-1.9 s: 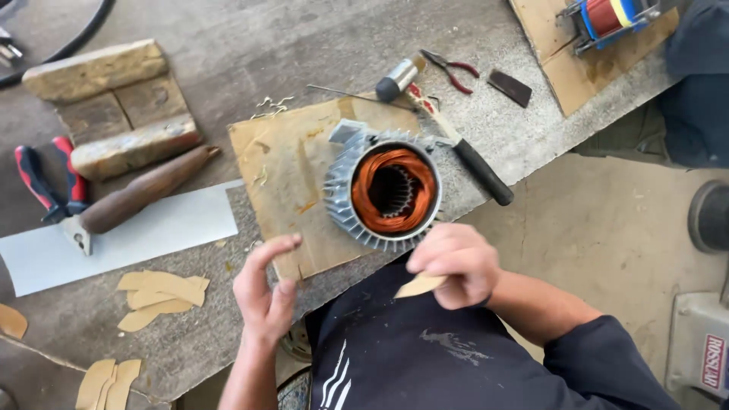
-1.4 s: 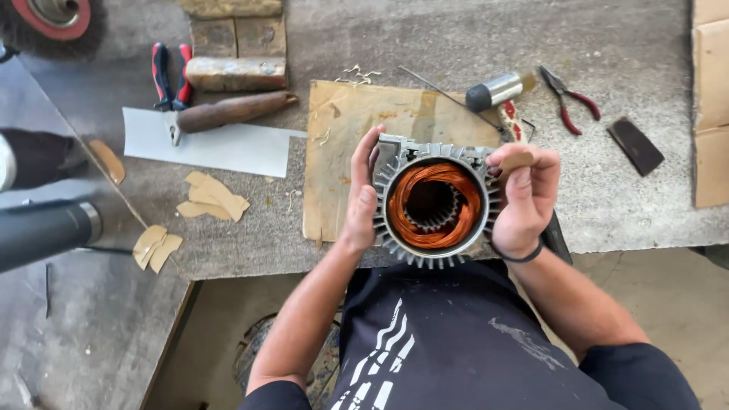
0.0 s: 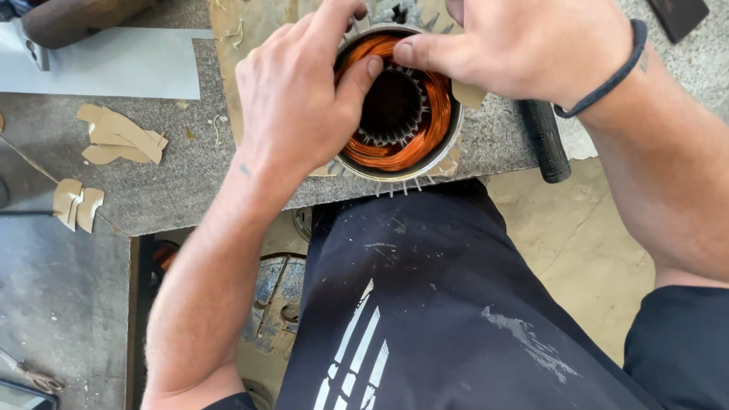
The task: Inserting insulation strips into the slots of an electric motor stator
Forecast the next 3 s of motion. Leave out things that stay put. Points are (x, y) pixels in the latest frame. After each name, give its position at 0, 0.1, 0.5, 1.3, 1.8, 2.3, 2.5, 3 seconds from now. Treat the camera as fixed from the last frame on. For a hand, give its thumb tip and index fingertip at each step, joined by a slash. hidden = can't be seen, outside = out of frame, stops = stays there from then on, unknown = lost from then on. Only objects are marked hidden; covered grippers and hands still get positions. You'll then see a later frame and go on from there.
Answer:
tan insulation strip: (471, 89) (469, 92) (475, 94) (358, 105) (351, 106) (352, 99) (352, 96) (359, 99)
finned motor stator with copper windings: (393, 102) (398, 104) (406, 105) (389, 119) (397, 111) (400, 111) (398, 107) (407, 106)
left hand: (372, 60)/(358, 12) (372, 55)/(357, 13) (372, 62)/(357, 21) (325, 110)/(327, 98) (364, 115)/(329, 66) (328, 79)/(339, 65) (346, 109)/(340, 60) (340, 121)/(331, 46)

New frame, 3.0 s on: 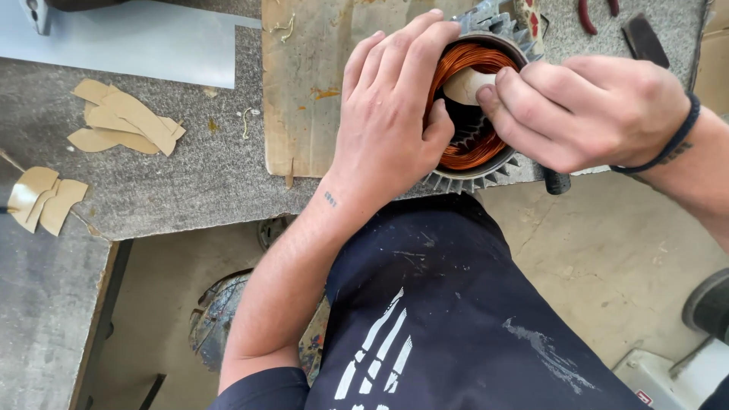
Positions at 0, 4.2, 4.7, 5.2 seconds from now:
tan insulation strip: (468, 87) hidden hidden (543, 93)

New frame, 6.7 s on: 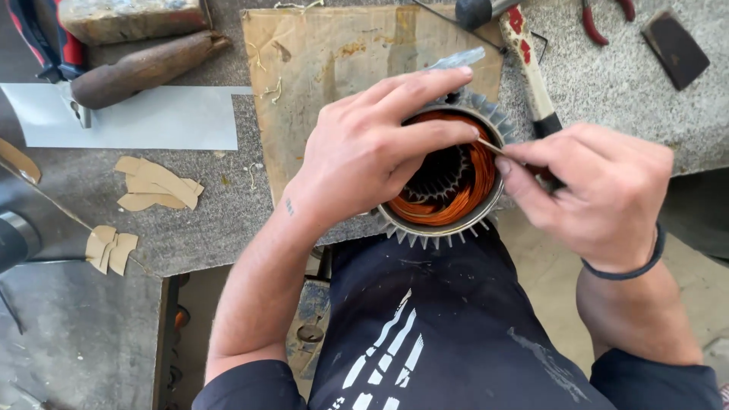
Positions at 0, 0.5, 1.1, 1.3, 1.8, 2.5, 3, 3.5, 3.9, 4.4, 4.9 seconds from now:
tan insulation strip: (491, 147) (483, 147) (546, 176) (565, 184) (540, 186) (525, 180) (512, 181) (527, 173) (527, 182) (520, 171) (511, 173)
finned motor stator with copper windings: (439, 162) (447, 167) (458, 126) (457, 132) (456, 139) (470, 136) (479, 156) (446, 159) (440, 172) (440, 167) (433, 166)
left hand: (424, 128)/(473, 128) (457, 127)/(464, 128) (511, 194)/(516, 192) (524, 209)/(510, 168) (514, 251)/(508, 157) (476, 187)/(475, 161) (519, 144)/(524, 149) (520, 162)/(507, 152) (505, 159)/(504, 147) (490, 143)/(500, 147) (499, 140)/(509, 155)
right hand: (501, 146)/(508, 148) (495, 148)/(506, 160) (513, 220)/(515, 213) (571, 197)/(578, 190) (555, 201)/(555, 194) (545, 200)/(542, 203) (536, 196)/(527, 223) (540, 186)/(539, 193) (540, 192)/(540, 194) (531, 181)/(528, 189) (538, 192)/(533, 190)

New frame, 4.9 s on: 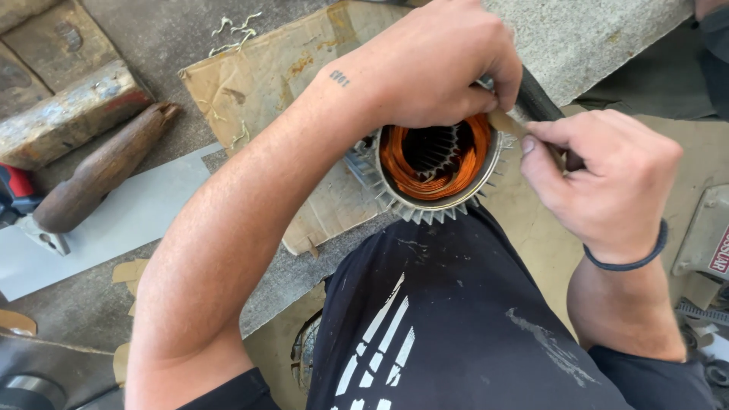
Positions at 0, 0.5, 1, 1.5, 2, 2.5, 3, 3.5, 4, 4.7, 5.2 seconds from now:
tan insulation strip: (508, 124) (510, 119) (522, 119) (525, 115) (511, 107) (521, 113) (524, 122) (529, 120) (536, 100) (514, 91) (503, 86)
finned motor stator with copper windings: (433, 148) (477, 116) (513, 62) (513, 59) (492, 62) (452, 124) (448, 141) (444, 145) (439, 142) (443, 146) (448, 138)
left hand: (484, 99)/(500, 109) (474, 56)/(532, 58) (506, 37)/(535, 55) (505, 42)/(531, 59) (497, 43)/(534, 51) (487, 89)/(505, 97) (481, 104)/(495, 109) (493, 78)/(478, 93) (513, 95)/(489, 85) (446, 76)/(464, 72) (409, 92)/(433, 20)
right hand: (539, 131)/(534, 131) (526, 141)/(529, 130) (541, 144)/(538, 129) (537, 138)/(539, 124) (531, 122)/(523, 106) (527, 114)/(520, 112) (524, 114)/(522, 114) (515, 105)/(529, 120) (515, 94)/(532, 102) (529, 90)/(536, 91) (526, 72)/(517, 76)

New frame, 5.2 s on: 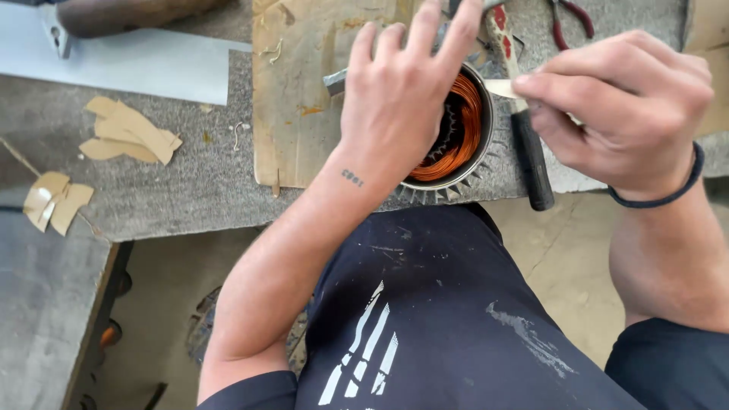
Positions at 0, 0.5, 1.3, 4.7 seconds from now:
tan insulation strip: (501, 88) (485, 88) (419, 106) hidden
left hand: (425, 72)/(470, 2) (450, 57)/(465, 37) (408, 93)/(411, 22) unknown
right hand: (525, 82)/(516, 86) (503, 78)/(500, 82) (435, 109)/(445, 117) (498, 121)/(508, 132)

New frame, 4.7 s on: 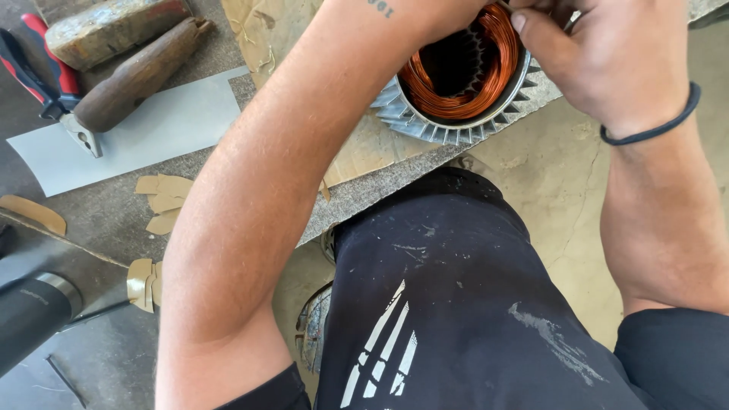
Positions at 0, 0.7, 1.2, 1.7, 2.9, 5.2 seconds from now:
tan insulation strip: hidden hidden hidden outside (501, 21) hidden
finned motor stator with copper windings: (456, 66) (457, 57) (459, 50) (468, 39) outside (454, 56)

